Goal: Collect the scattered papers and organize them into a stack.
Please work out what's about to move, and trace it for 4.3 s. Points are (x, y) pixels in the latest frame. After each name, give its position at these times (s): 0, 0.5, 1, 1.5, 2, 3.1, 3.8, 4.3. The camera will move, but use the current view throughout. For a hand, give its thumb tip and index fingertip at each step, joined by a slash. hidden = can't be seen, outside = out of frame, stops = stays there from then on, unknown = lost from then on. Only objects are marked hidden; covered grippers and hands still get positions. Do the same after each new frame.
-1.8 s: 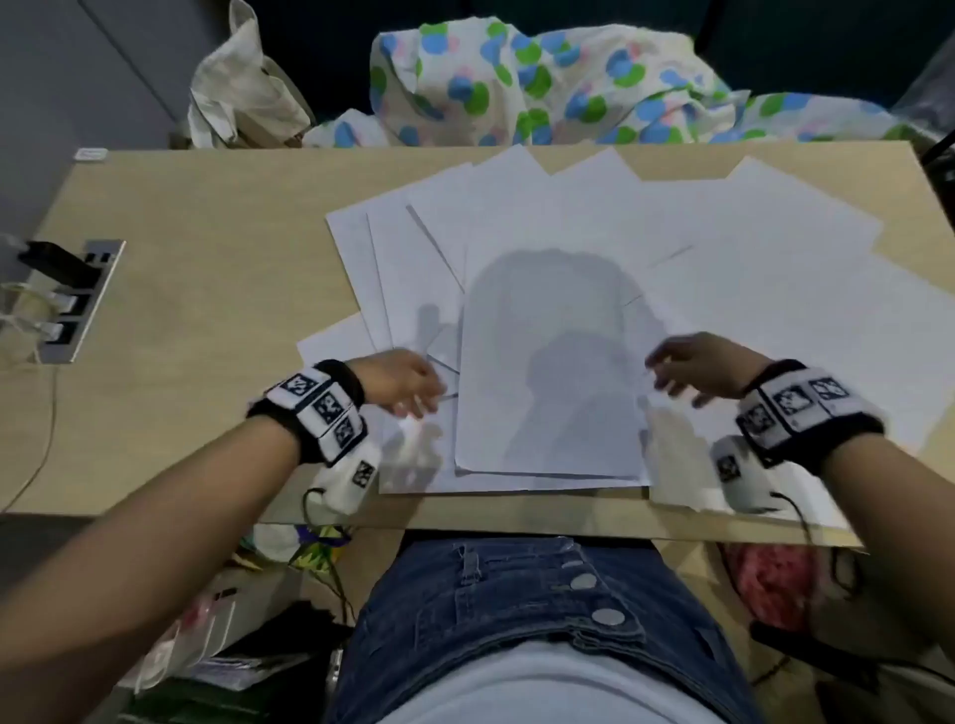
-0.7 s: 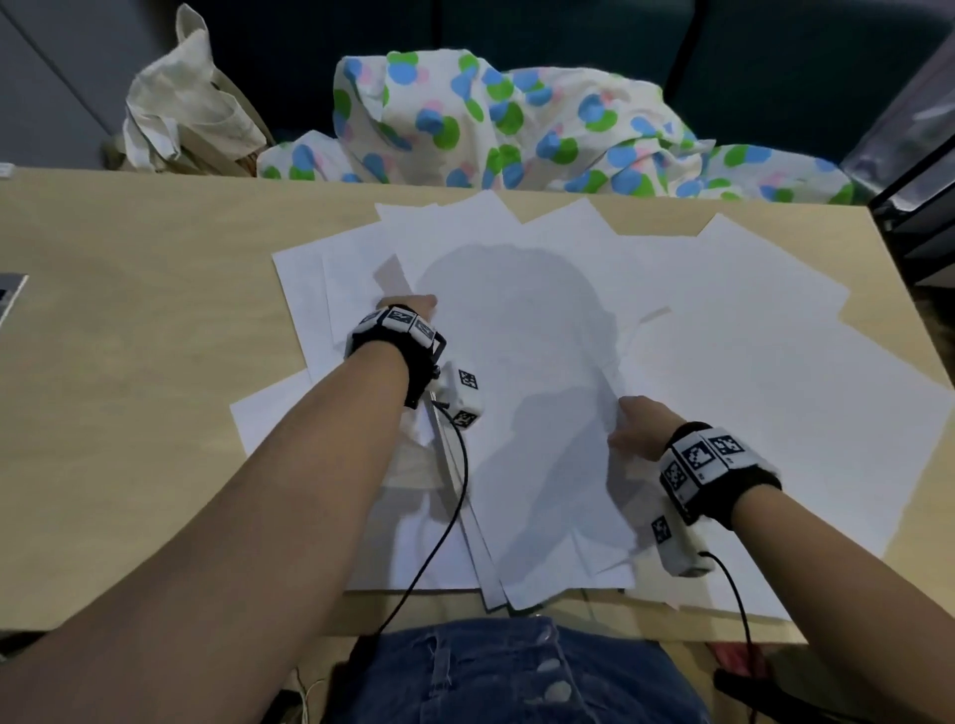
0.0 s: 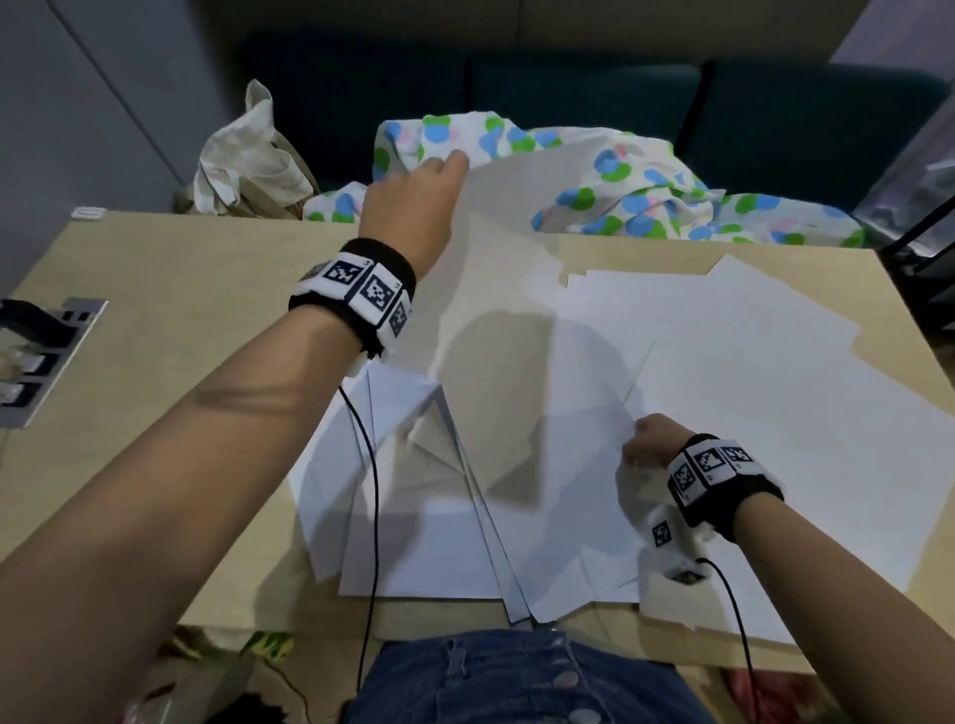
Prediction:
stack of white paper: (545, 485) (537, 517) (537, 517) (537, 517) (510, 460) (558, 412) (456, 426) (438, 411)
few white paper sheets: (485, 254) (498, 186) (538, 175) (486, 337) hidden hidden hidden hidden
left hand: (432, 191)/(452, 161) (421, 93)/(429, 106) (452, 67)/(448, 85) (382, 298)/(379, 295) (466, 423)/(424, 401) (504, 382)/(481, 344) (384, 394)/(363, 387) (374, 381)/(381, 375)
right hand: (631, 460)/(637, 460) (621, 419)/(645, 397) (577, 269)/(589, 278) (641, 399)/(639, 404) (604, 394)/(637, 414) (613, 437)/(617, 439) (595, 447)/(595, 429) (642, 379)/(635, 366)

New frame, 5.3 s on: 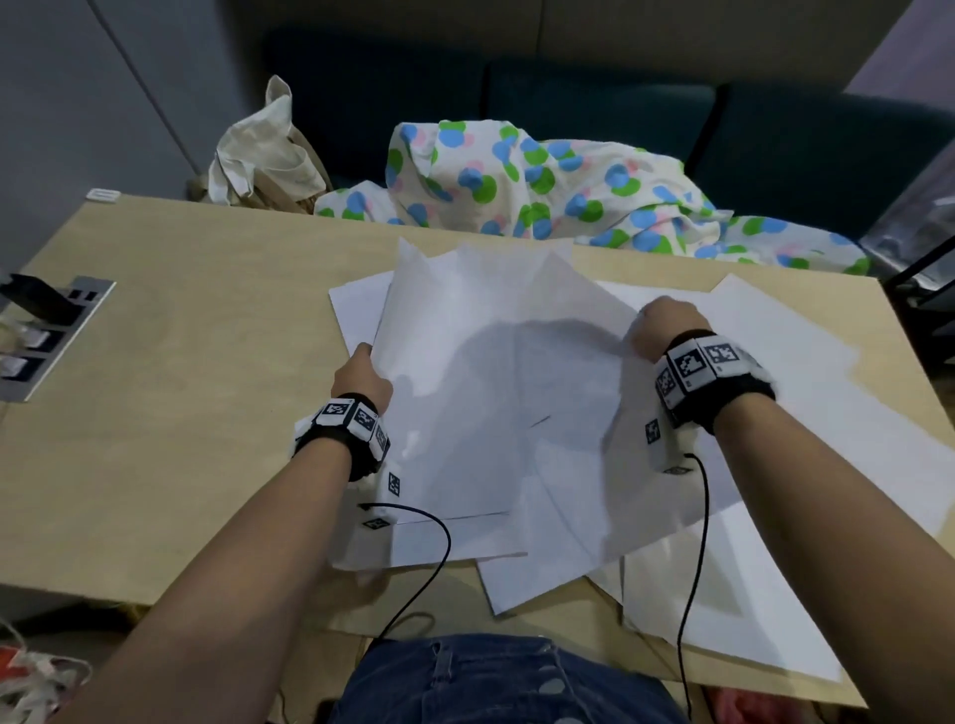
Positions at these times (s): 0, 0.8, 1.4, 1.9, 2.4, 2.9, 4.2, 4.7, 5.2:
stack of white paper: (451, 403) (462, 421) (467, 434) (486, 426) (487, 422) (484, 435) (483, 394) (492, 406) (473, 410)
few white paper sheets: (604, 403) (657, 344) (630, 155) (523, 372) (529, 391) hidden hidden hidden hidden
left hand: (372, 377)/(376, 363) (393, 383)/(391, 373) (396, 402)/(386, 380) (431, 356)/(418, 370) (417, 405)/(394, 407) (426, 398)/(405, 402) (426, 374)/(418, 378) (434, 381)/(408, 378) (389, 383)/(383, 373)
right hand: (643, 335)/(648, 341) (702, 204)/(691, 210) (753, 150)/(750, 145) (589, 415)/(592, 408) (621, 370)/(622, 373) (588, 481)/(576, 460) (564, 351)/(566, 333) (587, 362)/(597, 356) (629, 410)/(645, 412)

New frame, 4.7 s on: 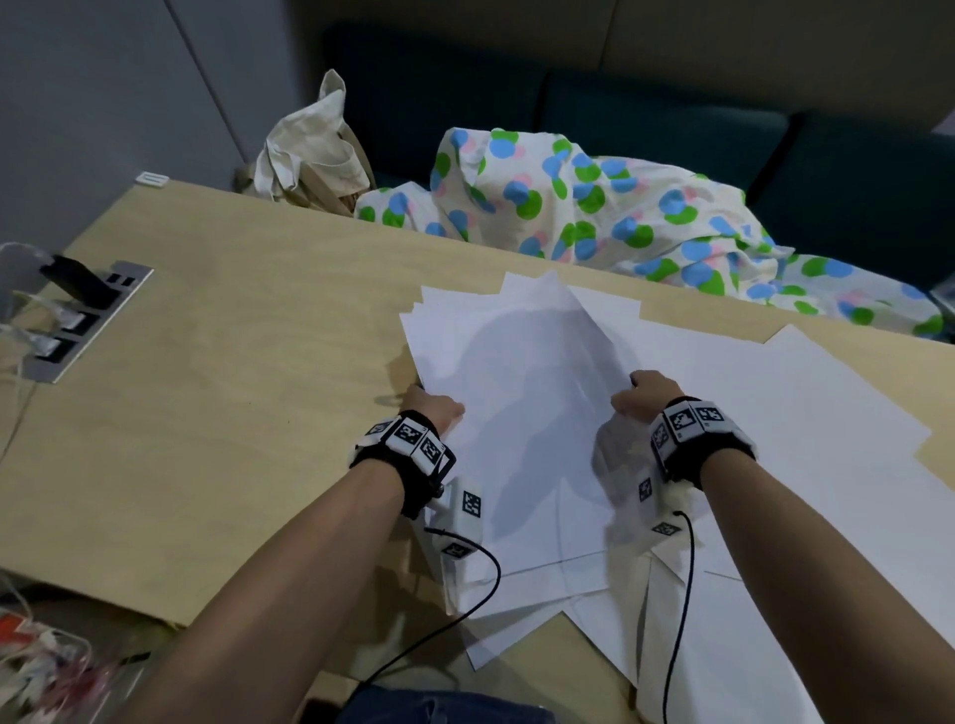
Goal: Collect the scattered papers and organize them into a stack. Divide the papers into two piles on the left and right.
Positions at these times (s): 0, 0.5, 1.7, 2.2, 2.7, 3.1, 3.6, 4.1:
stack of white paper: (515, 440) (495, 445) (450, 444) (475, 392) (519, 467) (542, 360) (587, 274) (577, 266)
left hand: (458, 410)/(431, 401) (411, 407)/(406, 394) (365, 417)/(361, 404) (393, 367)/(405, 325) (458, 425)/(457, 397) (462, 370)/(468, 355) (501, 310)/(481, 270) (502, 292)/(481, 260)
right hand: (622, 407)/(634, 403) (664, 468)/(682, 472) (604, 410)/(632, 383) (601, 423)/(614, 446) (584, 467)/(586, 450) (621, 371)/(613, 352) (666, 332)/(683, 308) (706, 258)/(716, 215)

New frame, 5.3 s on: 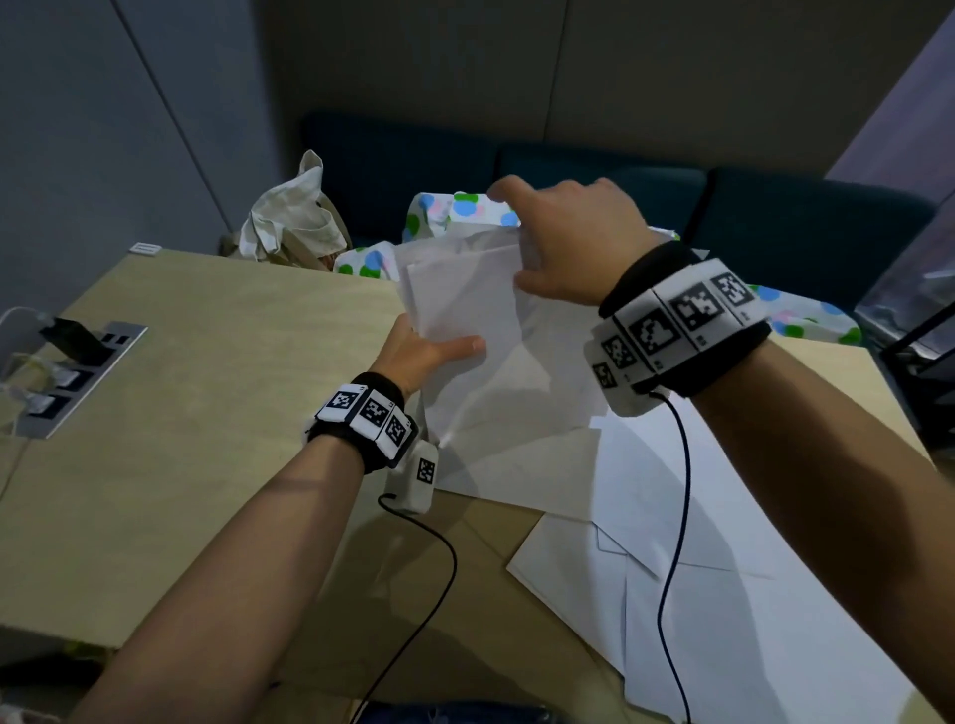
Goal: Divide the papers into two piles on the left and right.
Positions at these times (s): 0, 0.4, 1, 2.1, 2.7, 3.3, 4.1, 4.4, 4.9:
stack of white paper: (515, 328) (521, 328) (542, 334) (530, 367) (469, 345) (442, 395) (449, 429) (441, 413) (422, 408)
few white paper sheets: hidden hidden hidden hidden (572, 432) (575, 416) (583, 454) (610, 464) (549, 472)
left hand: (488, 343)/(466, 313) (478, 355)/(471, 335) (434, 341)/(422, 317) (513, 333)/(500, 278) (424, 345)/(408, 339) (398, 401)/(381, 399) (406, 433)/(391, 436) (393, 423)/(382, 419) (379, 416)/(366, 413)
right hand: (524, 254)/(498, 185) (543, 256)/(526, 249) (622, 365)/(635, 340) (647, 355)/(634, 349) (622, 410)/(620, 405) (628, 412)/(636, 420) (624, 437)/(641, 434) (667, 457)/(684, 455) (586, 467)/(590, 469)

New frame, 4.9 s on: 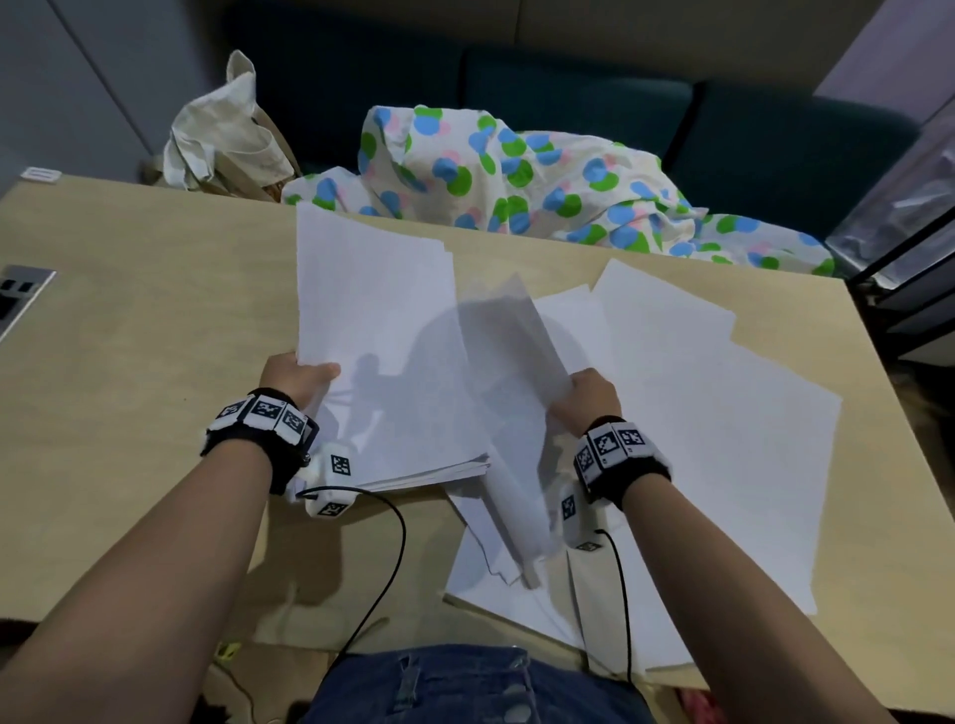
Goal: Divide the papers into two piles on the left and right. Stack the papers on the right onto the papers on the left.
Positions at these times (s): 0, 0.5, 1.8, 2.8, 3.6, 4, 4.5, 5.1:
stack of white paper: (385, 355) (386, 367) (417, 402) (435, 418) (419, 413) (420, 414) (418, 422) (421, 423)
few white paper sheets: (522, 418) (530, 418) (592, 224) hidden hidden hidden hidden hidden
few white paper sheets: hidden hidden (659, 540) (630, 513) (609, 475) (591, 488) (573, 410) (576, 347)
left hand: (337, 366)/(323, 363) (334, 378)/(320, 372) (369, 405)/(361, 393) (381, 423)/(376, 399) (365, 420)/(357, 395) (365, 421)/(357, 396) (359, 424)/(351, 401) (363, 428)/(358, 406)
right hand: (561, 411)/(565, 413) (567, 420)/(601, 395) (666, 236)/(666, 218) (610, 459)/(688, 393) (666, 432)/(682, 436) (643, 467)/(646, 471) (596, 385)/(626, 387) (649, 336)/(653, 323)

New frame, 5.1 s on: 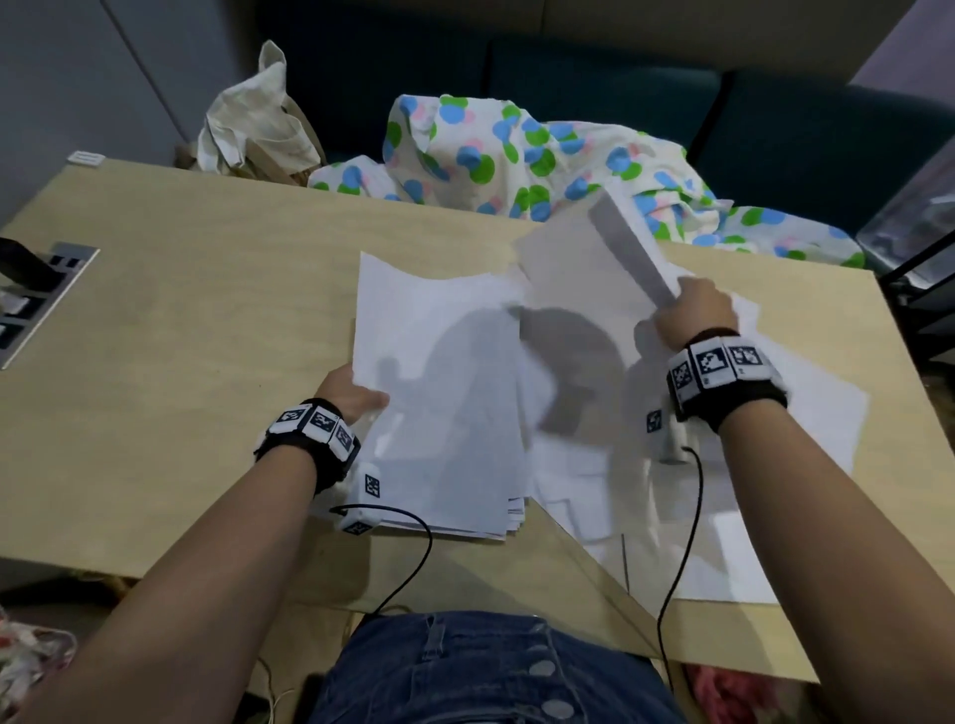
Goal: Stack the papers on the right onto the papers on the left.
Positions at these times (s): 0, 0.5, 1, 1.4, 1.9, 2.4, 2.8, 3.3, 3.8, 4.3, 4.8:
stack of white paper: (440, 400) (439, 417) (447, 415) (464, 411) (468, 404) (447, 393) (424, 378) (417, 387) stops
few white paper sheets: (597, 321) (553, 296) (505, 313) (491, 378) hidden hidden hidden hidden hidden hidden hidden
few white paper sheets: (692, 318) (692, 318) (692, 318) (692, 318) (692, 318) (650, 366) (592, 364) (602, 397) (608, 375) (565, 338) (567, 340)
left hand: (385, 402)/(380, 382) (394, 349)/(405, 379) (375, 317)/(413, 350) (407, 384)/(402, 379) (423, 399)/(409, 376) (390, 388)/(389, 350) (363, 370)/(366, 336) (356, 385)/(360, 353) stops
right hand: (669, 317)/(673, 305) (628, 289)/(625, 275) (575, 292)/(585, 283) (575, 354)/(580, 342) (510, 398)/(564, 364) (576, 417)/(655, 386) (526, 396)/(573, 363) (641, 406)/(696, 390) (707, 369)/(716, 365) (644, 381)/(647, 378) (635, 358)/(639, 365)

